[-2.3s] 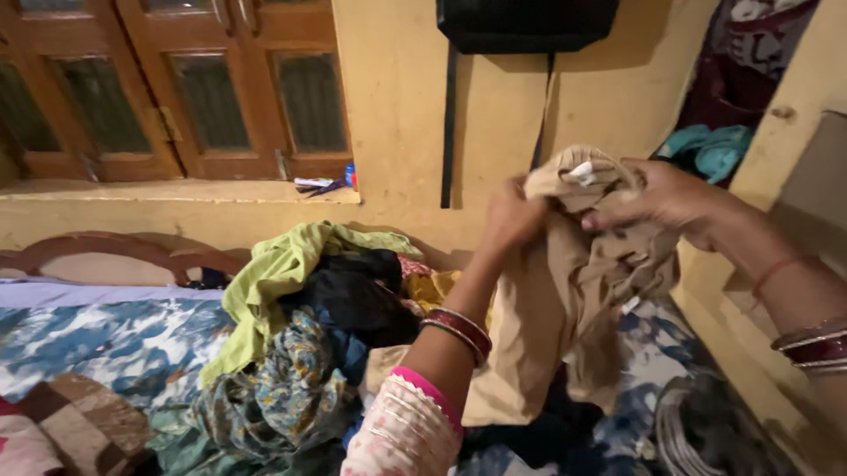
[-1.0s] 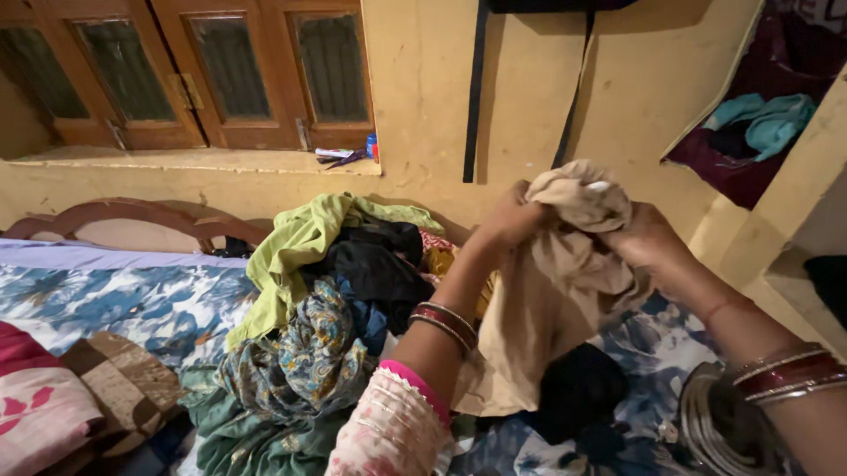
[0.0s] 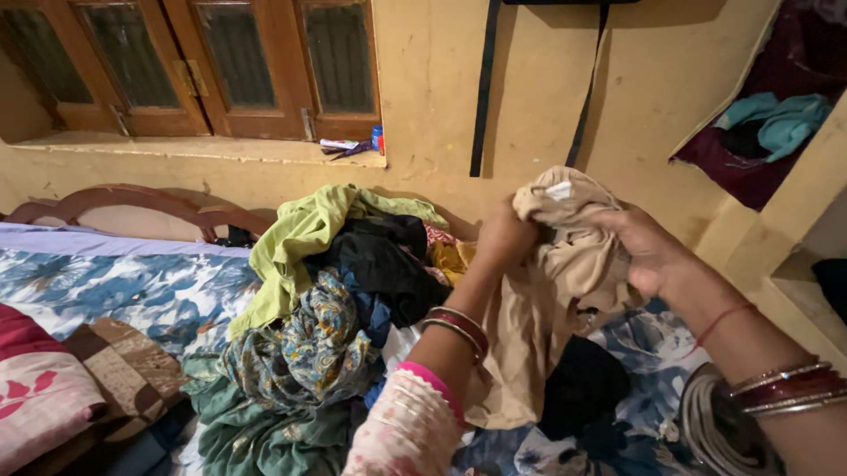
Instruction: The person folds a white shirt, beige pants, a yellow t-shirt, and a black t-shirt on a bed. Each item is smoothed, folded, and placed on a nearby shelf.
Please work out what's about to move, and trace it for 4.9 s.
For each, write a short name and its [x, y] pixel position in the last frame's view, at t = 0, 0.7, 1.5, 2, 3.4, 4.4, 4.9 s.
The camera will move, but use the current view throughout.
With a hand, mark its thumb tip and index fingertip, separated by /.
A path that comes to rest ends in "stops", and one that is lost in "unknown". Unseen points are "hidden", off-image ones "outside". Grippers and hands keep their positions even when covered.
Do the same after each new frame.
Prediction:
left hand: [539, 218]/[520, 192] [528, 203]/[521, 177] [539, 212]/[536, 192] [526, 198]/[516, 173] [536, 209]/[513, 170] [536, 238]/[515, 225] [517, 188]/[514, 192]
right hand: [586, 224]/[572, 207] [570, 232]/[577, 203] [582, 220]/[583, 204] [571, 219]/[563, 193] [580, 230]/[569, 219] [597, 210]/[571, 206] [613, 179]/[578, 184]

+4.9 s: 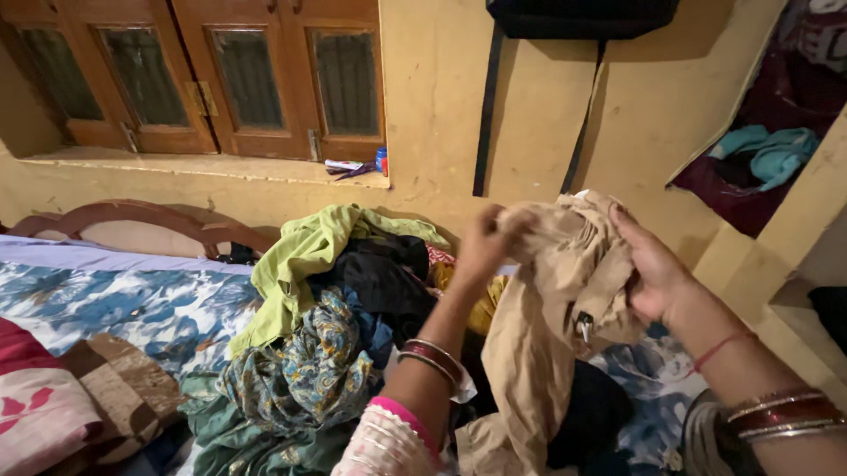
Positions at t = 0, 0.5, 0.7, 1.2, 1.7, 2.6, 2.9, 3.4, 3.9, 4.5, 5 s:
beige pants: [562, 291] [601, 264] [609, 258] [636, 251] [646, 239] [523, 272] [566, 284] [569, 249] [628, 150] [681, 54] [685, 104]
left hand: [524, 215]/[521, 218] [397, 242]/[389, 244] [382, 248]/[378, 248] [352, 260]/[351, 250] [333, 251]/[324, 251] [517, 144]/[517, 145] [532, 163]/[515, 150] [549, 156]/[518, 160] outside outside outside
right hand: [617, 208]/[584, 212] [702, 203]/[669, 201] [722, 183]/[701, 184] [730, 166]/[721, 164] [739, 174]/[732, 139] [596, 221]/[585, 215] [598, 170]/[585, 187] [661, 140]/[656, 156] [780, 17]/[795, 26] outside outside

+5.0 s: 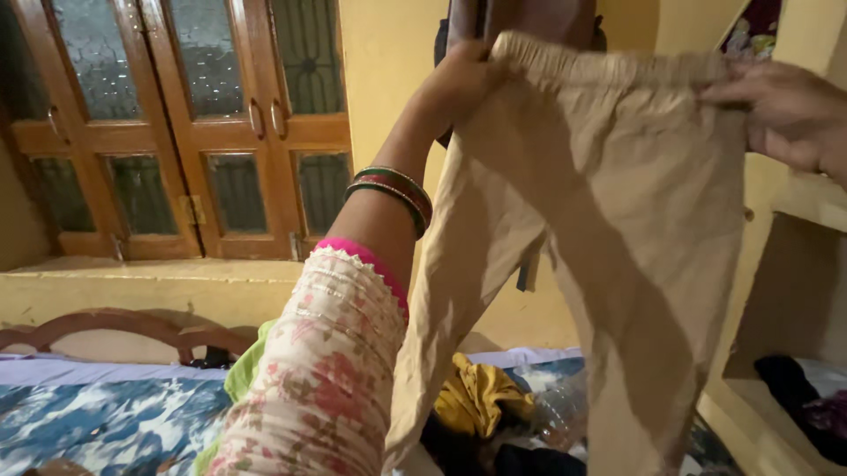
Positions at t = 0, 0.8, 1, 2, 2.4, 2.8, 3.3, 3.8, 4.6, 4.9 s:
beige pants: [582, 212] [590, 256] [566, 258] [599, 274] [548, 316] [563, 317] [559, 324] [555, 328] [524, 299] [516, 306]
left hand: [519, 66]/[502, 62] [586, 66]/[553, 70] [594, 78]/[588, 71] [557, 268]/[550, 242] [538, 209]/[549, 206] [511, 229]/[510, 235] [512, 237]/[512, 218] [514, 266]/[511, 256] [480, 245]/[487, 244] [482, 236]/[501, 245]
right hand: [711, 89]/[694, 82] [610, 92]/[590, 100] [612, 133]/[590, 105] [667, 114]/[651, 114] [654, 186]/[584, 223] [608, 225]/[604, 206] [599, 279]/[589, 238] [572, 250]/[577, 243] [560, 292]/[550, 261] [541, 319]/[538, 298]

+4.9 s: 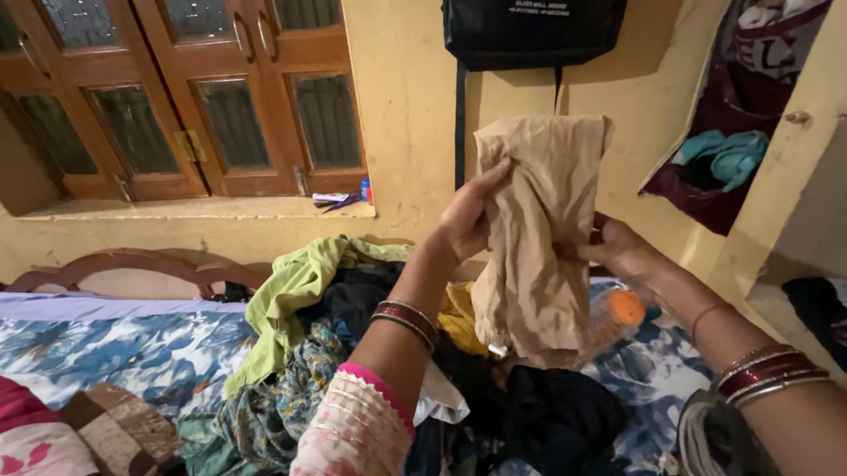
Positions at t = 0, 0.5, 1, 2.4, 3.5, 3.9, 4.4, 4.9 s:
beige pants: [540, 238] [530, 260] [536, 246] [497, 265] [536, 277] [590, 239] [746, 128] outside
left hand: [505, 161]/[525, 171] [463, 159]/[485, 165] [501, 231]/[482, 192] [436, 190]/[472, 201] [563, 258]/[500, 199] [655, 336]/[578, 229] [769, 233]/[720, 120] outside
right hand: [566, 252]/[562, 230] [562, 249]/[548, 230] [572, 246]/[572, 204] [510, 187]/[472, 188] [577, 227]/[504, 226] [637, 206]/[575, 206] [726, 146]/[700, 140] outside

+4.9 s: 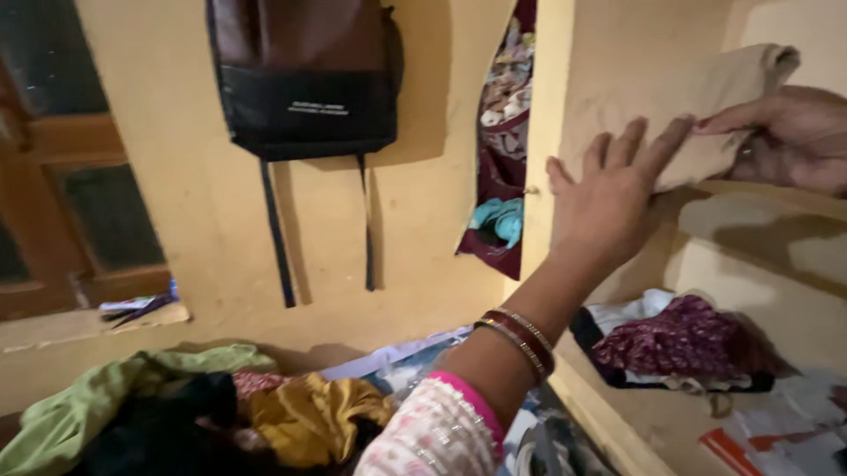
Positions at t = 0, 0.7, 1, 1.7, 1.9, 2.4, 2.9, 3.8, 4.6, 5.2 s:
beige pants: [688, 119] [804, 163] [808, 169] [788, 158] [783, 156] [758, 152] [766, 149] hidden hidden hidden
yellow printed t-shirt: [324, 418] [324, 418] [324, 418] [324, 418] [324, 418] [324, 418] [324, 418] [324, 418] [339, 414] [297, 400]
left hand: [690, 198]/[682, 121] outside/[842, 150] [816, 198]/[770, 149] [788, 182]/[754, 146] [785, 162]/[758, 145] [749, 179]/[718, 131] [624, 233]/[594, 185] [304, 351]/[284, 313] [311, 457]/[306, 439] [248, 401]/[249, 396]
right hand: [697, 120]/[690, 115] [835, 163]/[837, 150] [845, 196]/outside [815, 185]/[797, 156] [815, 182]/[796, 153] [763, 159]/[771, 117] [657, 220]/[668, 172] [313, 363]/[320, 322] [343, 458]/[334, 423] [331, 370]/[332, 363]

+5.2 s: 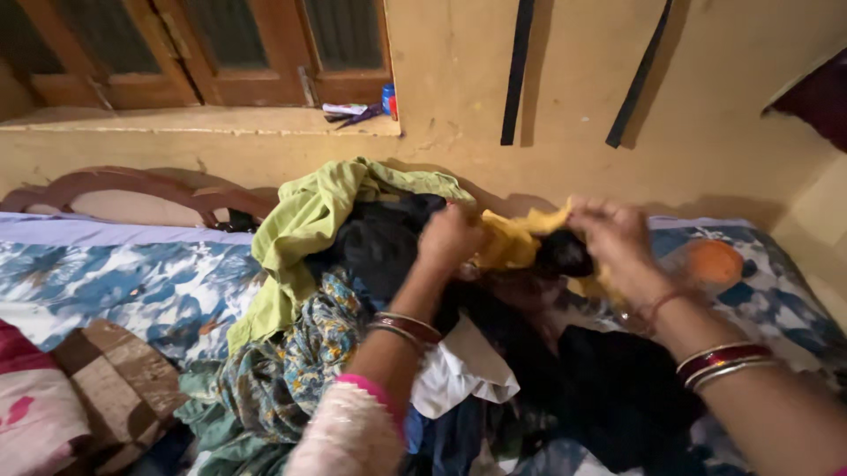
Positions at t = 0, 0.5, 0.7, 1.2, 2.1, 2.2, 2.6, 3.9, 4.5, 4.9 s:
yellow printed t-shirt: [529, 241] [484, 275] [478, 265] [517, 282] [454, 295] [446, 288] [553, 263] [677, 445] stops
mustard yellow garment: [487, 251] [396, 295] [381, 296] [381, 296] [381, 296] [381, 296] [381, 296] [381, 296] [381, 296] hidden
clear plastic bottle with orange cap: [688, 275] [688, 275] [688, 275] [688, 275] [688, 275] [688, 275] [688, 275] [688, 275] [715, 251] [753, 206]
clothes iron with wrapped cord: [820, 435] [820, 435] [820, 435] [820, 435] [820, 435] [820, 435] [820, 435] outside [791, 316] [788, 252]
left hand: [480, 225]/[477, 221] [484, 225]/[473, 166] [485, 209]/[476, 175] [370, 220]/[368, 186] [348, 234]/[342, 200] [322, 235]/[310, 209] [348, 204]/[343, 163] [626, 292]/[622, 277] [679, 276]/[689, 235] [722, 224]/[743, 191]
right hand: [576, 221]/[577, 213] [540, 115]/[534, 108] [554, 123]/[542, 118] [545, 183]/[549, 173] [647, 186]/[588, 152] [654, 171]/[602, 157] [799, 105]/[783, 90] [815, 393]/outside [795, 276]/[821, 263] [816, 242]/[829, 243]

